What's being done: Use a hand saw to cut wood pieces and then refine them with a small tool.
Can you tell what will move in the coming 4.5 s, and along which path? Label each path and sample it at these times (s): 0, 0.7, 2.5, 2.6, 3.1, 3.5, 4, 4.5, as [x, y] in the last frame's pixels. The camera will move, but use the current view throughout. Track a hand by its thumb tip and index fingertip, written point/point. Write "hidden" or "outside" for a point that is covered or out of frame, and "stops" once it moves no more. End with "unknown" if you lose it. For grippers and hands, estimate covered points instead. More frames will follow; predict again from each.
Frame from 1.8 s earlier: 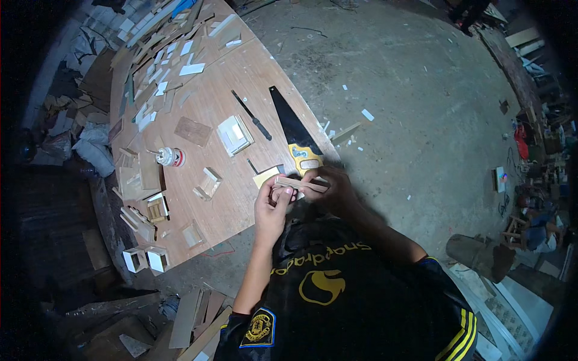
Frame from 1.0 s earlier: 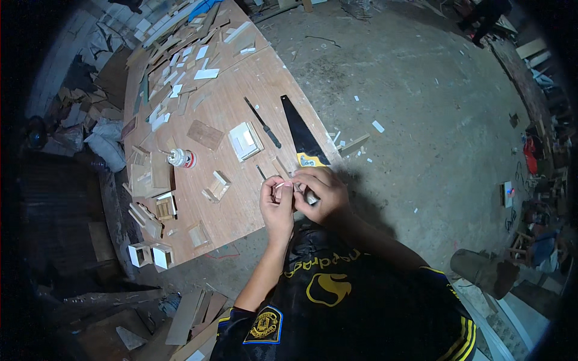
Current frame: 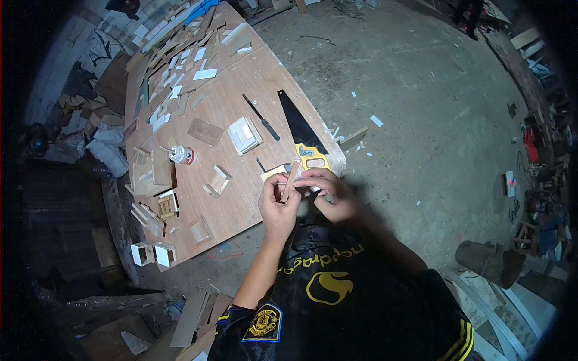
hand saw with yellow handle: [302, 134] [302, 134] [302, 134] [302, 134] [302, 134] [306, 140] [357, 126] [335, 121]
small thin wood strip: [291, 180] [310, 205] [296, 176] [295, 178] [292, 160] [301, 145] [316, 135] hidden
left hand: [293, 186]/[286, 178] [310, 197]/[312, 194] [302, 195]/[304, 181] [299, 198]/[301, 183] [292, 170]/[288, 161] [300, 151]/[297, 144] [312, 143]/[311, 135] [325, 139]/[325, 133]
right hand: [320, 198]/[303, 185] [327, 203]/[321, 193] [313, 198]/[312, 188] [311, 198]/[310, 189] [307, 165]/[309, 154] [319, 184]/[318, 172] [362, 156]/[365, 149] [350, 144]/[352, 133]

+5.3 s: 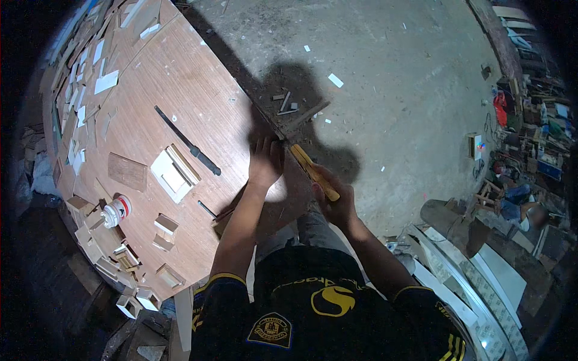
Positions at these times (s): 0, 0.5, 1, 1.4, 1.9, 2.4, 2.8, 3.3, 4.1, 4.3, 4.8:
left hand: [281, 149]/[277, 144] [281, 149]/[277, 141] [281, 149]/[276, 142] [281, 150]/[279, 141] [280, 150]/[277, 143] [282, 150]/[280, 142] [280, 151]/[277, 143] [277, 142]/[272, 134] [274, 138]/[265, 127] [270, 135]/[258, 123] [261, 131]/[253, 122]
right hand: [313, 186]/[315, 165] [307, 189]/[306, 169] [307, 185]/[307, 168] [306, 189]/[304, 170] [306, 191]/[306, 173] [308, 190]/[309, 170] [307, 191]/[307, 172] [303, 193]/[303, 173] stops

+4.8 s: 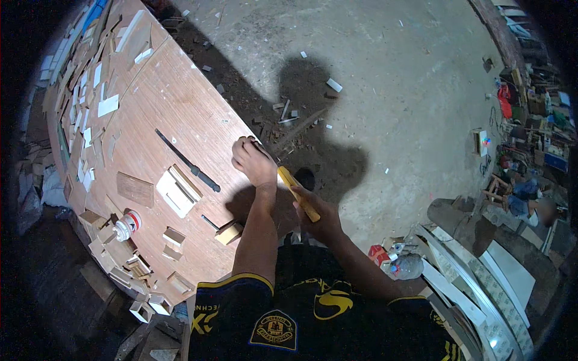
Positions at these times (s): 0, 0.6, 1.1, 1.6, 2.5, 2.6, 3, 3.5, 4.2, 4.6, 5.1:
hand saw with yellow handle: [277, 166] [278, 165] [278, 166] [278, 168] [337, 210] [317, 198] [301, 184] [297, 187] [297, 185] [302, 191] [307, 191]
left hand: [258, 146]/[250, 138] [259, 139]/[246, 136] [264, 141]/[245, 136] [265, 148]/[251, 138] [260, 140]/[252, 133] [258, 140]/[250, 133] [269, 140]/[250, 136] stops
right hand: [297, 207]/[296, 187] [295, 207]/[295, 187] [297, 209]/[296, 188] [297, 214]/[295, 192] [347, 263]/[355, 241] [337, 248]/[343, 229] [322, 225]/[324, 204] [316, 232]/[318, 209] [317, 235]/[316, 209] [321, 242]/[321, 215] [328, 241]/[327, 217]

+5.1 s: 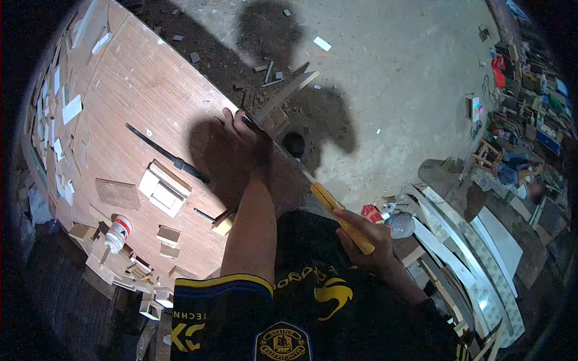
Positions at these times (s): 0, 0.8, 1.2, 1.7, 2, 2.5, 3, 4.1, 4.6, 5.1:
hand saw with yellow handle: [312, 180] [357, 214] [305, 168] [299, 163] [296, 164] [299, 164] [290, 166] [301, 168] stops
left hand: [260, 116]/[241, 114] [248, 120]/[238, 112] [252, 118]/[240, 112] [248, 121]/[241, 114] [253, 116]/[240, 113] [258, 115]/[242, 115] [249, 124]/[239, 119] [255, 116]/[241, 115] [250, 119]/[242, 118] [257, 121]/[245, 122]
right hand: [339, 234]/[338, 211] [368, 258]/[376, 244] [332, 213]/[332, 194] [324, 206]/[324, 187] [323, 207]/[321, 188] [324, 207]/[324, 189] [314, 216]/[312, 194] [327, 212]/[327, 193] [327, 220]/[325, 198] [329, 222]/[326, 197]

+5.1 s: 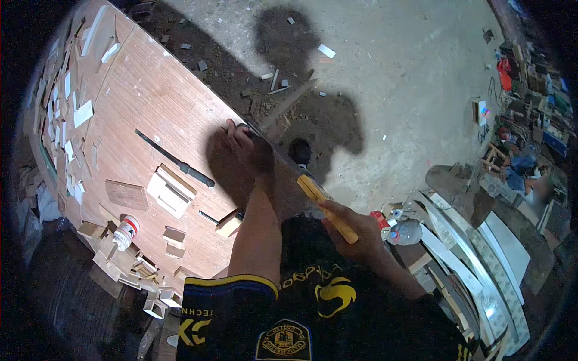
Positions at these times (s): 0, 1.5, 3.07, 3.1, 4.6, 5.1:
right hand: [323, 225]/[320, 201] [320, 233]/[317, 203] [323, 236]/[319, 206] [322, 234]/[318, 204] [321, 229]/[315, 199] [328, 238]/[323, 208]

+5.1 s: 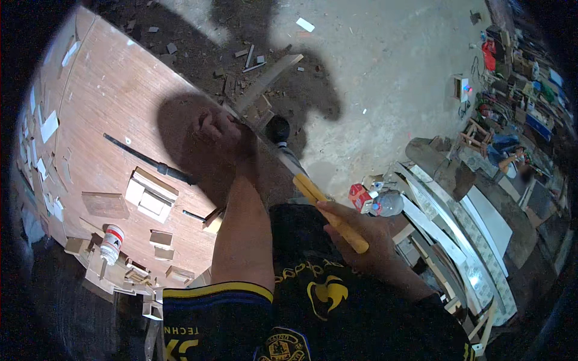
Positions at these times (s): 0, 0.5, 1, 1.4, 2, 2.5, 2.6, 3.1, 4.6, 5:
hand saw with yellow handle: [294, 172] [284, 159] [296, 174] [301, 172] [289, 162] [294, 173] [300, 175] [307, 177] [291, 160] [291, 166]
right hand: [330, 236]/[324, 207] [317, 223]/[310, 193] [328, 235]/[321, 206] [332, 238]/[328, 205] [319, 222]/[314, 194] [330, 234]/[323, 202] [334, 236]/[328, 206] [340, 236]/[337, 209] [321, 223]/[316, 191] [328, 231]/[321, 200]

